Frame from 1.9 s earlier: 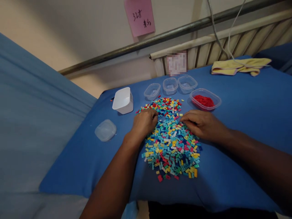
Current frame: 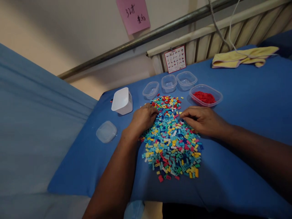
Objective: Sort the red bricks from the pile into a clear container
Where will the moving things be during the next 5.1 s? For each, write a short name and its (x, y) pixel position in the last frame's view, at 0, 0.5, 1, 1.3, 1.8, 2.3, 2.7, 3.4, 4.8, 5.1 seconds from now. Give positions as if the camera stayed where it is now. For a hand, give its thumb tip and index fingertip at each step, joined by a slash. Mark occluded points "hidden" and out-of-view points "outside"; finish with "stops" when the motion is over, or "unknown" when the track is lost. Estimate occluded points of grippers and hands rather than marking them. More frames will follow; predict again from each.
small red brick: hidden hidden hidden (177, 115) (181, 111) hidden hidden hidden hidden hidden
left hand: (154, 114)/(158, 114) (154, 115)/(156, 116) (181, 118)/(178, 117) (182, 118)/(179, 116) (168, 115)/(170, 113) (155, 116)/(157, 117) (159, 116)/(158, 119) (168, 114)/(166, 117) (165, 113)/(168, 115) (175, 114)/(175, 112)
right hand: (183, 119)/(179, 120) (183, 119)/(179, 121) (180, 123)/(175, 118) (180, 123)/(175, 121) (188, 114)/(184, 113) (207, 96)/(203, 93) (182, 125)/(179, 126) (181, 122)/(176, 119) (182, 115)/(179, 114) (181, 115)/(177, 114)

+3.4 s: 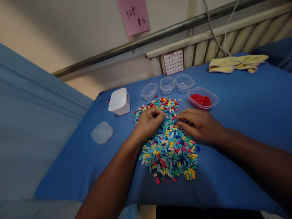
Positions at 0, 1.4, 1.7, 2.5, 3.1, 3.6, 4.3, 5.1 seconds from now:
left hand: (166, 115)/(164, 118) (163, 115)/(166, 116) (173, 115)/(173, 114) (179, 120)/(173, 117) (178, 121)/(174, 117) (182, 117)/(175, 115) (162, 115)/(166, 112) (168, 114)/(167, 113)
right hand: (179, 123)/(174, 121) (180, 117)/(177, 116) (180, 116)/(176, 116) (179, 120)/(177, 120) (179, 120)/(178, 123) (181, 117)/(178, 117) (199, 103)/(191, 99) (180, 123)/(175, 122)

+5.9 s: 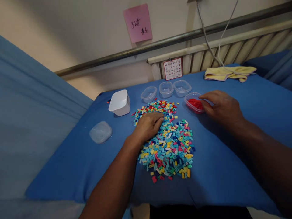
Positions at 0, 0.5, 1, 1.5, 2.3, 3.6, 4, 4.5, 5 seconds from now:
left hand: (162, 118)/(165, 116) (126, 103)/(132, 111) (127, 103)/(133, 110) stops
right hand: (202, 101)/(198, 99) (182, 119)/(178, 119) (174, 113)/(169, 109) (175, 114)/(172, 113) (193, 98)/(190, 95) (178, 113)/(172, 112) (177, 113)/(172, 113) (173, 113)/(175, 109) (201, 99)/(201, 96)

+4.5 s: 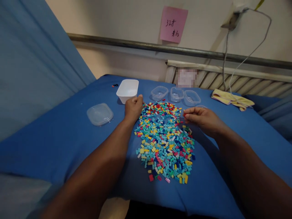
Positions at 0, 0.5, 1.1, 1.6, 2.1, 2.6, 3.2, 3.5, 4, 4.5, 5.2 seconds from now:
right hand: (183, 117)/(184, 114) (211, 113)/(209, 110) (199, 116)/(203, 108) (178, 132)/(173, 119) (176, 134)/(170, 123) (173, 136)/(166, 130) (185, 124)/(177, 121) (182, 126)/(173, 120) (184, 124)/(176, 124) (184, 123)/(177, 126) (184, 124)/(177, 128)

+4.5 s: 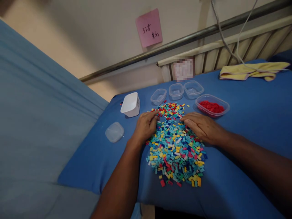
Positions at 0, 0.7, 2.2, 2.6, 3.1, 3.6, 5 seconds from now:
left hand: (155, 117)/(159, 112) (148, 122)/(154, 119) (161, 121)/(161, 123) (153, 118)/(156, 116) (156, 119)/(158, 118) (156, 120)/(157, 121) (163, 107)/(165, 108)
right hand: (185, 122)/(181, 126) (185, 123)/(182, 128) (184, 124)/(183, 129) (184, 121)/(184, 127) (184, 120)/(185, 128) (184, 121)/(188, 128) (182, 119)/(180, 121)

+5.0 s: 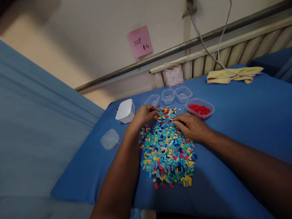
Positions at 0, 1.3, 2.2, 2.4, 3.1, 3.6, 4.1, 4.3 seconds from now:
left hand: (157, 113)/(158, 113) (160, 124)/(164, 124) (191, 101)/(194, 99) (183, 100)/(186, 96) (151, 119)/(159, 116) (151, 121)/(159, 117) (154, 120)/(157, 118) (154, 122)/(158, 121)

